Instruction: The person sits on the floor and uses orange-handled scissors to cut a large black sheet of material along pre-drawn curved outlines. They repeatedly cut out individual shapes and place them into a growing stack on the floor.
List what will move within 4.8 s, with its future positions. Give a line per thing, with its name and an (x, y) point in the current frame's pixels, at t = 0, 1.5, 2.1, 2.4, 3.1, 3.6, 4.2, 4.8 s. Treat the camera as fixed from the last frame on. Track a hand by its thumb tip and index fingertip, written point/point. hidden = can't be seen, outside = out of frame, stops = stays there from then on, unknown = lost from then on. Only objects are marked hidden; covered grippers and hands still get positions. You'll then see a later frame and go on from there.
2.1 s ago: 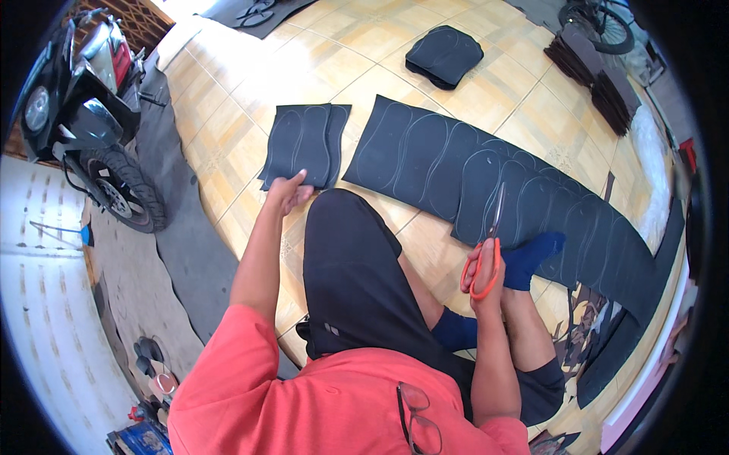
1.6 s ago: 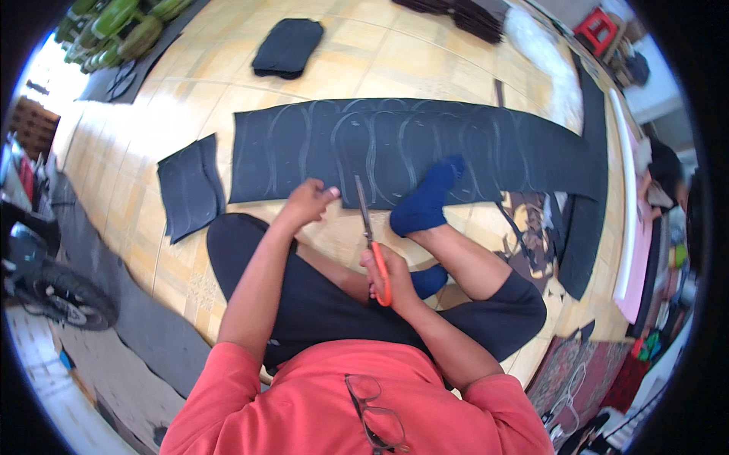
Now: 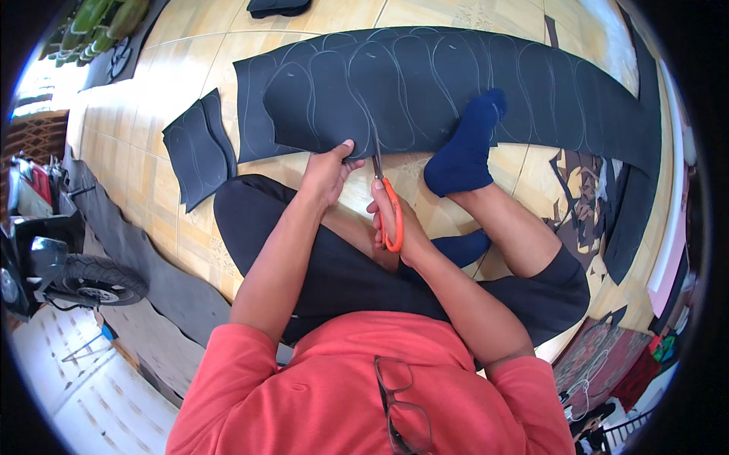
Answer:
orange-handled scissors: (385, 191) (400, 137) (384, 125) (379, 116) (375, 79) (389, 108) (425, 199) (435, 201)
short black marked sheet: (387, 97) (392, 98) (397, 86) (406, 83) (441, 75) (420, 86) (420, 86) (427, 83)
black piece with two outlines: hidden (309, 107) (288, 115) (287, 121) (278, 124) (201, 131) (187, 161) (187, 161)
left hand: (351, 141)/(353, 136) (351, 143)/(357, 143) (342, 152)/(350, 152) (339, 159)/(350, 159) (333, 172)/(347, 169) (247, 161)/(254, 154) (248, 136)/(242, 139) (400, 102)/(398, 98)
right hand: (379, 181)/(372, 215) (391, 131)/(397, 166) (373, 121)/(378, 148) (361, 114)/(365, 126) (367, 69)/(350, 97) (388, 98)/(380, 133) (418, 209)/(415, 226) (423, 210)/(423, 223)

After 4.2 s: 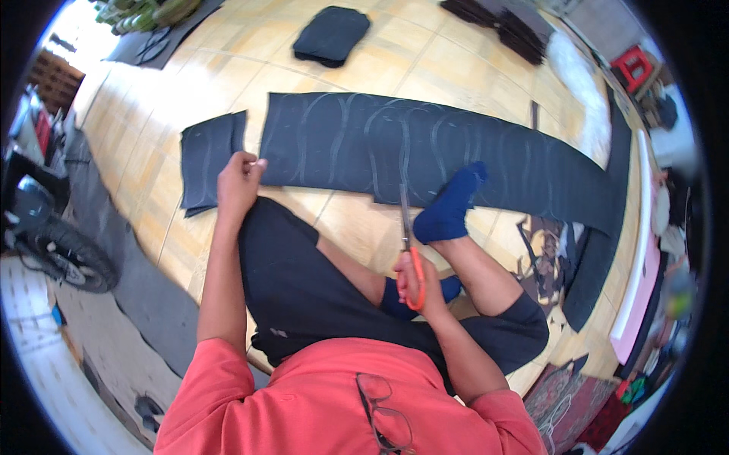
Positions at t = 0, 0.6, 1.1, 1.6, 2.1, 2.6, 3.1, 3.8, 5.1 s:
orange-handled scissors: (410, 248) (419, 249) (420, 249) (423, 246) (425, 256) (426, 255) (423, 253) (432, 255) (443, 227)
short black marked sheet: (419, 159) (424, 154) (335, 77) (344, 114) (354, 121) (359, 140) (372, 159) (377, 193) (390, 233)
black piece with one outline: hidden hidden hidden hidden hidden hidden hidden (460, 169) (470, 197)
left hand: (267, 165)/(259, 166) (399, 166)/(397, 162) (308, 138)/(304, 121) (315, 179)/(307, 153) (315, 182)/(308, 156) (318, 193)/(314, 169) (320, 204)/(316, 181) (337, 239)/(339, 215) (357, 247)/(360, 229)
right hand: (404, 255)/(398, 270) (409, 255)/(406, 268) (408, 259)/(407, 261) (409, 256)/(407, 250) (413, 263)/(411, 279) (419, 263)/(412, 277) (420, 260)/(406, 274) (421, 262)/(418, 274) (408, 248)/(408, 240)

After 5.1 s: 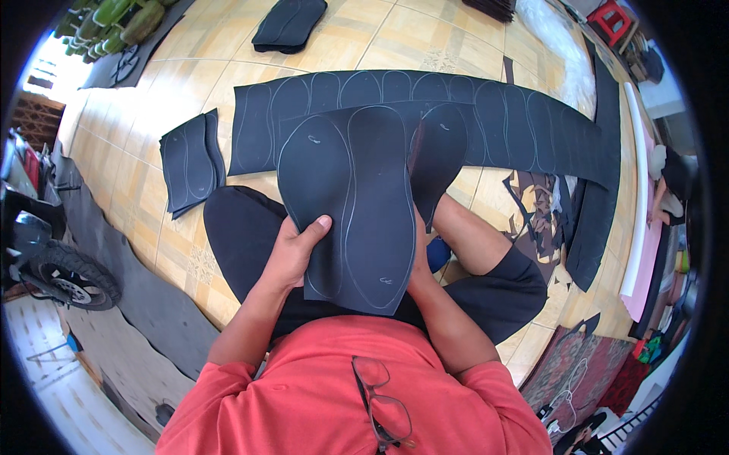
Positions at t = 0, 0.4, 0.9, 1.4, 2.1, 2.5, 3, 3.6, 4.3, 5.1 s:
orange-handled scissors: (415, 188) (407, 192) (404, 177) (427, 186) (432, 184) (426, 185) (406, 195) (376, 208) (333, 220) (321, 196)
short black marked sheet: (355, 199) (348, 206) (323, 191) (365, 189) (352, 165) (170, 146) (179, 158) stops
long black marked sheet: (484, 119) (484, 119) (484, 119) (484, 119) (484, 119) (484, 119) (484, 119) (411, 106) (391, 113) (363, 114)
black piece with one outline: (440, 154) (430, 147) (381, 161) (391, 167) hidden hidden hidden hidden hidden hidden
left hand: (326, 218)/(330, 201) (320, 223)/(324, 207) (296, 198)/(295, 186) (355, 195)/(342, 177) (338, 171)/(329, 163) (176, 154)/(177, 152) (199, 154)/(187, 153) (237, 153)/(233, 160) (283, 145)/(282, 135) (280, 157)/(277, 146)
right hand: (379, 213)/(381, 206) (400, 195)/(381, 208) (410, 176)/(389, 202) (424, 183)/(410, 200) (430, 185)/(414, 195) (424, 188)/(411, 199) (399, 200)/(393, 210) (367, 219)/(370, 227) (332, 210)/(325, 246) (316, 192)/(318, 224)

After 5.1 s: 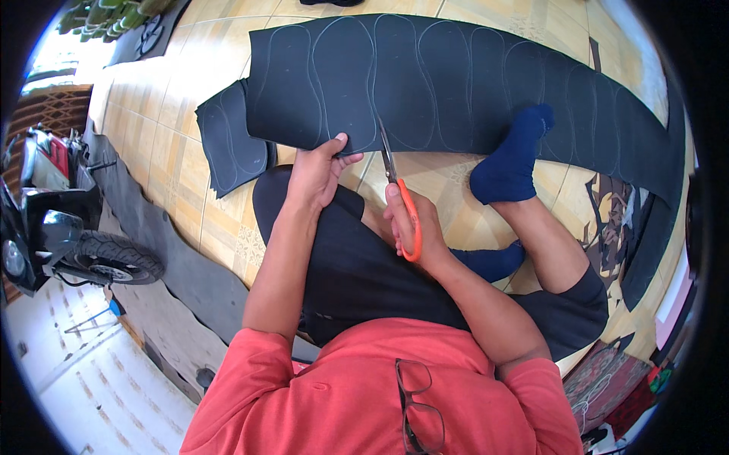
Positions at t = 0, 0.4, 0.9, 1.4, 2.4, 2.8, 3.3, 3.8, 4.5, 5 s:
orange-handled scissors: (396, 188) (396, 172) (389, 170) (387, 156) (394, 102) (397, 82) (428, 123) (521, 188) (473, 211) (480, 211)
long black marked sheet: (450, 89) (446, 88) (441, 86) (448, 82) (455, 77) (466, 75) (599, 143) stops
black piece with two outlines: hidden hidden hidden (313, 111) (307, 116) (299, 122) (284, 150) (382, 161) (296, 79) (320, 93)
left hand: (344, 135)/(339, 120) (345, 140)/(344, 127) (343, 154)/(352, 152) (337, 163)/(351, 169) (326, 173)/(344, 174) (320, 191)/(336, 188) (292, 240)/(303, 216) (254, 241)/(293, 164) (341, 182)/(316, 141) (361, 200)/(337, 158)
right hand: (392, 185)/(390, 218) (390, 170)/(390, 198) (377, 165)/(370, 182) (370, 153)/(367, 160) (393, 94)/(385, 136) (395, 74)/(394, 120) (432, 116)/(419, 157) (477, 213)/(460, 173) (458, 221)/(456, 211) (465, 224)/(450, 223)

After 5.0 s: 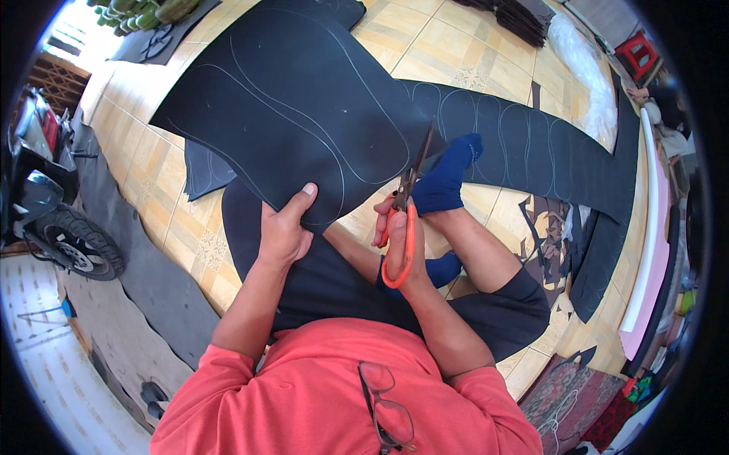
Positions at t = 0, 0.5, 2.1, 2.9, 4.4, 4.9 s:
black piece with two outlines: (294, 108) (291, 108) (325, 161) (322, 175) (212, 145) (211, 148)
thin black scrap strip: hidden hidden (409, 166) hidden (375, 199) (375, 199)
left hand: (311, 188)/(298, 158) (287, 176)/(280, 149) (315, 226)/(312, 202) (292, 233)/(294, 202) (199, 169)/(197, 171) (277, 136)/(269, 131)
right hand: (392, 212)/(383, 217) (391, 217)/(378, 232) (386, 212)/(385, 224) (396, 200)/(389, 220) (422, 199)/(404, 220) (399, 212)/(389, 231)

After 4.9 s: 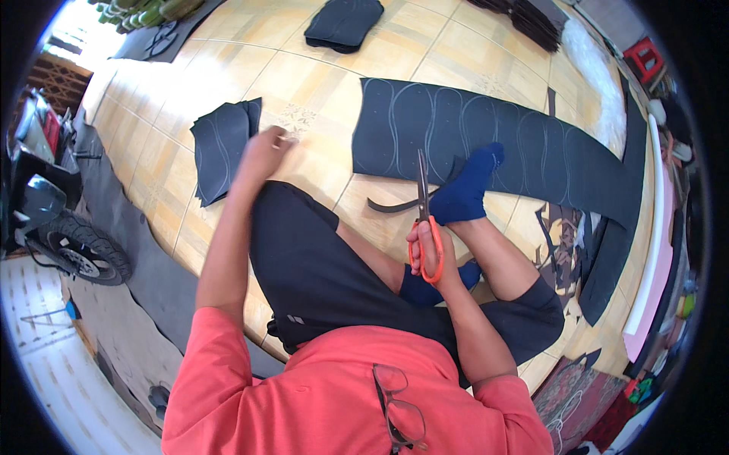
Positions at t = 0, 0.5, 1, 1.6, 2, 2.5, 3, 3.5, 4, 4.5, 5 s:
orange-handled scissors: (426, 221) (443, 210) (534, 231) (478, 215) (385, 235) (380, 215) (380, 211) (380, 203) (380, 204) (385, 191) (392, 178)
long black marked sheet: (496, 136) (496, 136) (496, 136) (492, 139) (457, 140) (441, 139) (434, 140) (434, 139) (438, 137) (448, 135) (447, 137)
thin black scrap strip: (396, 207) (411, 183) (508, 215) hidden hidden hidden hidden hidden hidden hidden hidden
left hand: (293, 140)/(283, 135) (390, 203)/(390, 193) (408, 197)/(400, 200) (391, 158)/(392, 164) (344, 154)/(348, 159) (345, 161)/(345, 156) (347, 165)/(348, 161) (348, 168)/(351, 170) (352, 181)/(357, 188) (351, 197)/(363, 212) (344, 205)/(356, 218)
right hand: (423, 223)/(411, 241) (430, 216)/(425, 223) (525, 213)/(525, 217) (465, 213)/(452, 223) (387, 229)/(370, 259) (378, 210)/(370, 240) (377, 206)/(370, 238) (376, 204)/(372, 229) (370, 205)/(367, 219) (370, 192)/(364, 199) (388, 171)/(372, 197)

